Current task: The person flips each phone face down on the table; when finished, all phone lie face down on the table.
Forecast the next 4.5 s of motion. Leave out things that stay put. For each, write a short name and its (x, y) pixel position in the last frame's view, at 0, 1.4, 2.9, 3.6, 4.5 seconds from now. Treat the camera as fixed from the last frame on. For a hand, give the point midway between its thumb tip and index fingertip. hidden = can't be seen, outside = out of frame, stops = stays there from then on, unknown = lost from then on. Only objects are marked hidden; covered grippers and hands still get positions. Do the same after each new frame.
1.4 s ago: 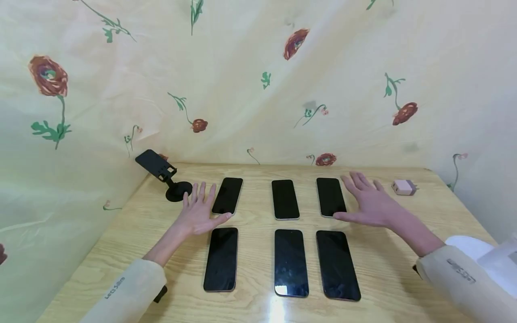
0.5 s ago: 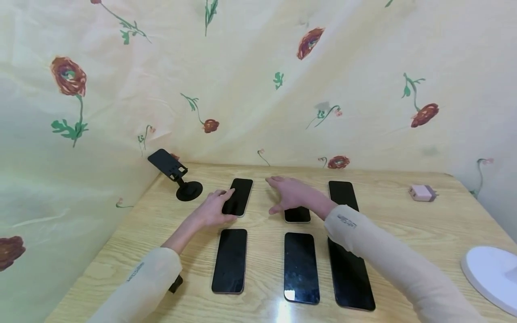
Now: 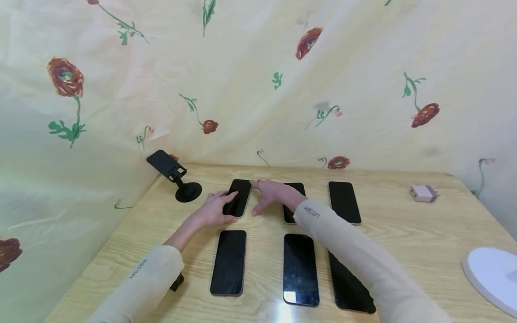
left hand: (245, 204) (245, 205) (245, 197) (240, 196) (238, 196)
right hand: (259, 196) (253, 194) (246, 185) (239, 187) (237, 193)

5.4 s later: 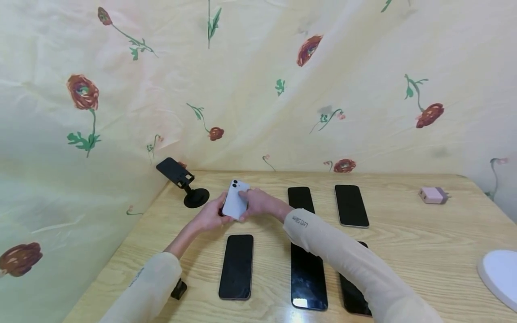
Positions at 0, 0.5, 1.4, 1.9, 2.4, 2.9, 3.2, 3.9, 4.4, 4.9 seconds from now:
left hand: (241, 204) (240, 207) (243, 209) (246, 203) (289, 208) (306, 214) (309, 213) (311, 217) stops
right hand: (248, 205) (250, 209) (251, 210) (292, 190) (324, 193) (324, 201) (322, 202) (317, 206) stops

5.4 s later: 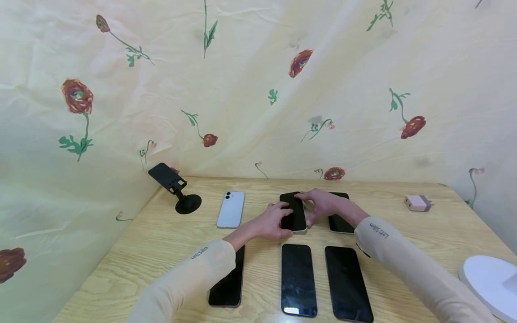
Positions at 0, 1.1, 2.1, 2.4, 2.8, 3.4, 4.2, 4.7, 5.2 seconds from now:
white smartphone: (293, 212) (289, 208) (285, 206) (284, 205) (280, 206) (275, 207) (278, 211) stops
left hand: (301, 221) (301, 212) (296, 210) (294, 210) (290, 210) (285, 210) (284, 214) (284, 218) (284, 220)
right hand: (308, 210) (305, 200) (296, 196) (293, 195) (288, 195) (284, 200) (288, 212) stops

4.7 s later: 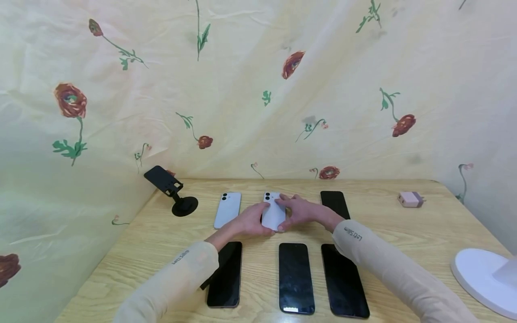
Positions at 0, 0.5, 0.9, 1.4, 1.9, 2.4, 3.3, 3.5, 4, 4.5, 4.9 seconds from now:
left hand: (280, 217) (281, 219) (288, 210) (329, 213) (342, 216) (341, 219) (341, 219) (341, 218) (341, 217) (340, 210) (341, 205)
right hand: (284, 215) (286, 212) (321, 196) (355, 196) (353, 201) (352, 205) (353, 203) (353, 202) (351, 197) (343, 192) (340, 191)

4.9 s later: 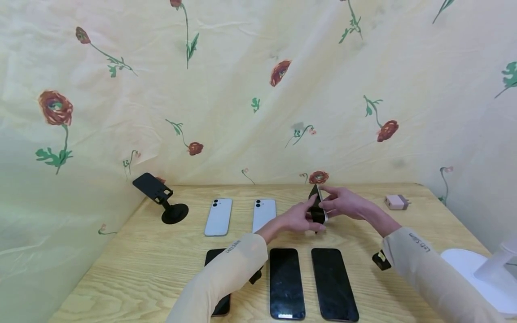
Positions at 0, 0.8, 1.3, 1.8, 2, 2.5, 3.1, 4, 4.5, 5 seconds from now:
left hand: (329, 209) (326, 201) (321, 203) (317, 204) (317, 205) (313, 209) (311, 215) (313, 217) stops
right hand: (328, 195) (324, 196) (321, 199) (318, 201) (319, 204) (320, 211) (321, 215) stops

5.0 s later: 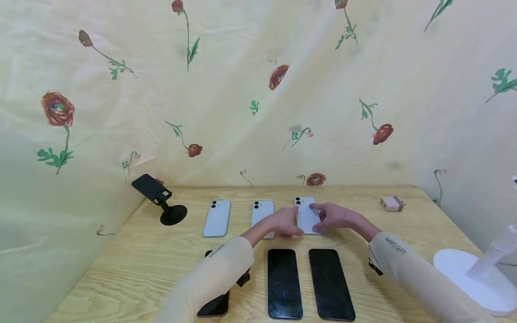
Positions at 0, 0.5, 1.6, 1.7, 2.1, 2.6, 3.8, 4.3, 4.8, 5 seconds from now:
purple smartphone: (217, 283) (217, 283) (214, 280) (214, 280) (214, 280) (214, 280) (211, 276) (208, 270) (204, 270) (204, 271)
left hand: (310, 220) (236, 261) (225, 290) (225, 291) (224, 291) (224, 290) (220, 285) (215, 279) (211, 275) (210, 274)
right hand: (320, 218) (314, 213) (235, 266) (235, 267) (235, 268) (234, 266) (229, 260) (219, 263) (214, 262) (211, 262)

